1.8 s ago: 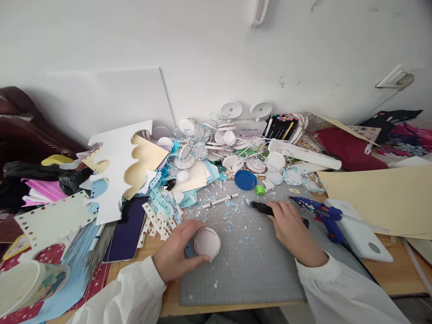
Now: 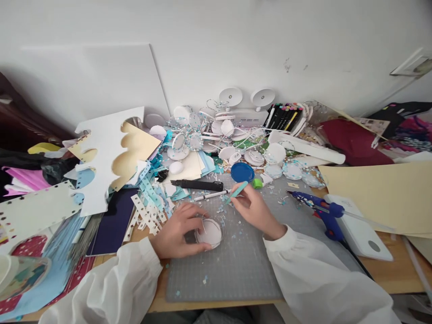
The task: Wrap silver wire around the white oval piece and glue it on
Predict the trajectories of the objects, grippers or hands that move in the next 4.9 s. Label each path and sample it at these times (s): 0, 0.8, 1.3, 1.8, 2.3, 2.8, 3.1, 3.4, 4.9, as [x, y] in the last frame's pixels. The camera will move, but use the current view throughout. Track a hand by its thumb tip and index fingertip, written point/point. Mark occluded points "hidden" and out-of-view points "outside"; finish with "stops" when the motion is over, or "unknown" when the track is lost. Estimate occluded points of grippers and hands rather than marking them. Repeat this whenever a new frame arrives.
white oval piece with silver wire: [209, 233] [203, 234] [203, 231] [203, 227] stops
teal tweezers: [235, 193] [238, 202] [247, 194] [238, 199] [243, 199] [244, 200] [244, 198] [244, 201] [237, 211]
left hand: [210, 246]/[201, 236] [208, 247]/[205, 215] [206, 240]/[203, 211] [203, 231]/[202, 202] [212, 215]/[214, 204] [218, 207]/[218, 209] [209, 213]/[209, 215] [204, 213]/[203, 217] [207, 223]/[212, 225]
right hand: [231, 196]/[232, 193] [234, 204]/[232, 203] [238, 198]/[241, 197] [237, 201]/[240, 199] [241, 201]/[246, 200] [241, 201]/[245, 200] [237, 200]/[240, 197] [237, 204]/[239, 201] [234, 214]/[237, 210]

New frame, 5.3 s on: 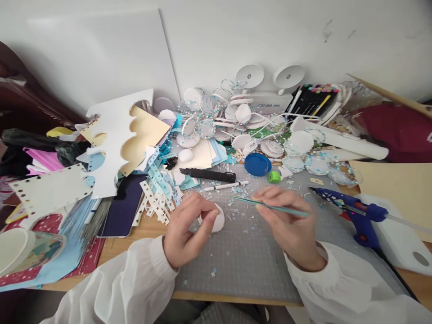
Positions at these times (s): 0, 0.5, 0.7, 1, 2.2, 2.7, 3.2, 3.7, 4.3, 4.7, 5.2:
teal tweezers: [273, 207] [239, 303] [211, 305] [197, 309] hidden [86, 323] [168, 281] [187, 235] stops
blue hot glue gun: [355, 211] [355, 211] [355, 211] [355, 211] [355, 211] [355, 211] [355, 211] [376, 193] [258, 198] stops
left hand: [215, 214]/[220, 219] [232, 266]/[212, 293] [214, 267]/[211, 291] [206, 272]/[200, 296] unknown
right hand: [258, 208]/[267, 207] [246, 300]/[230, 302] [293, 272]/[280, 267] [290, 270]/[283, 253] [251, 181]/[245, 162] [327, 208]/[290, 188] [356, 232]/[368, 227] [335, 199]/[362, 206] [252, 204]/[260, 214] [252, 208]/[259, 220] [253, 208]/[262, 223]

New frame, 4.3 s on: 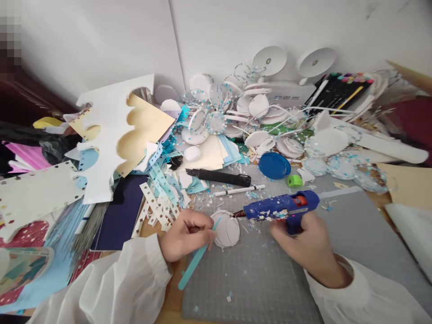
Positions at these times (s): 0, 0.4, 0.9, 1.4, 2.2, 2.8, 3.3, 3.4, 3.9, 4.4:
white oval piece with silver wire: [227, 229] [227, 229] [227, 229] [227, 229] [227, 229] [227, 229] [228, 231] [228, 228] [231, 237] [234, 237]
teal tweezers: [199, 255] [202, 256] [203, 257] [203, 256] outside outside [304, 193] [299, 195] [299, 221] [313, 246]
blue hot glue gun: [283, 209] [278, 210] [281, 212] [366, 210] [396, 239] stops
left hand: [219, 233]/[201, 250] [220, 236]/[196, 246] [221, 236]/[198, 248] [221, 232]/[206, 251] [244, 279]/[240, 313] [300, 303]/outside [237, 257]/[235, 205] [236, 250]/[236, 210] [232, 256]/[240, 239] [236, 245]/[239, 223]
right hand: [276, 216]/[286, 229] [275, 220]/[286, 237] [276, 220]/[290, 240] [311, 210]/[325, 223] unknown

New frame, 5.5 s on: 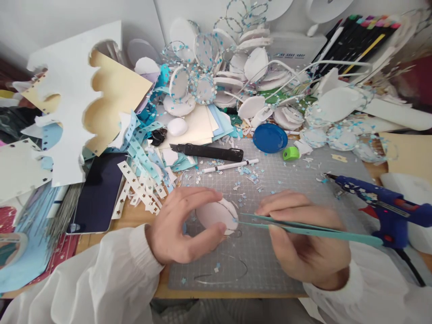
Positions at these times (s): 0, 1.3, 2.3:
white oval piece with silver wire: [219, 216] [218, 215] [226, 197]
teal tweezers: [311, 230] [267, 194] [279, 182]
dark blue smartphone: [97, 193] [97, 193] [105, 177]
left hand: [220, 222]/[222, 202] [225, 243]/[224, 202] [119, 179]/[87, 171]
right hand: [266, 224]/[270, 220] [257, 198]/[256, 198] [270, 182]/[268, 180]

